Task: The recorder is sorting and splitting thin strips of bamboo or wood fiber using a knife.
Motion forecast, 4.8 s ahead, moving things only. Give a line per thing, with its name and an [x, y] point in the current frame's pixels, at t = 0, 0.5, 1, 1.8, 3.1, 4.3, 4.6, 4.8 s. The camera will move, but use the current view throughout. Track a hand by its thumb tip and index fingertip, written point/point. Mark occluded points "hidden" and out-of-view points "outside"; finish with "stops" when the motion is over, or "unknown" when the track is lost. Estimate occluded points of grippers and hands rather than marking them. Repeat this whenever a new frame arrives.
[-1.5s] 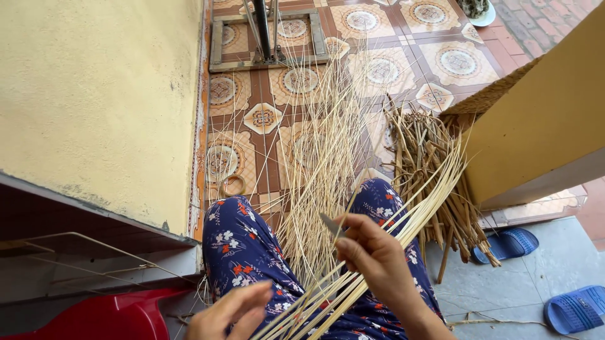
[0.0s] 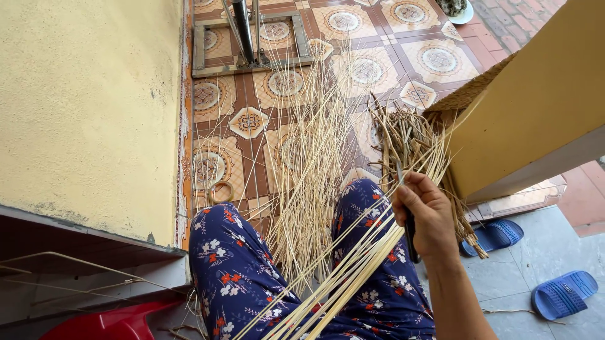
knife with black handle: [406, 215] [439, 198] [476, 205] [320, 215] [420, 221] [409, 270] [402, 268] [400, 263]
thin bamboo strip: [317, 262] [324, 250] [132, 275] [282, 251] hidden hidden hidden hidden
bundle of pale bamboo strips: [371, 255] [371, 255] [371, 255] [371, 255] [373, 248] [374, 244] [382, 241] [382, 241]
right hand: [402, 187]/[400, 180] [437, 163]/[435, 157] [500, 165]/[493, 166] [305, 187]/[293, 196] [424, 190]/[404, 189] [397, 266]/[384, 258] [388, 270]/[378, 261] [387, 268]/[376, 259]

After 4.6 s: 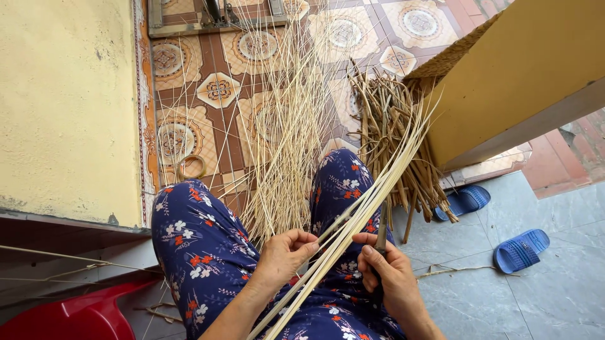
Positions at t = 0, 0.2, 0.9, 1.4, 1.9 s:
knife with black handle: [381, 246] [379, 241] [347, 236] stops
thin bamboo strip: [326, 233] [318, 224] [177, 175] [237, 136] [312, 199]
left hand: [315, 245]/[315, 243] [311, 237]/[312, 237] [177, 149]/[180, 131] [244, 83]/[242, 67] [293, 204]/[286, 202]
right hand: [367, 248]/[356, 239] [366, 246]/[355, 238] [334, 245]/[324, 233] stops

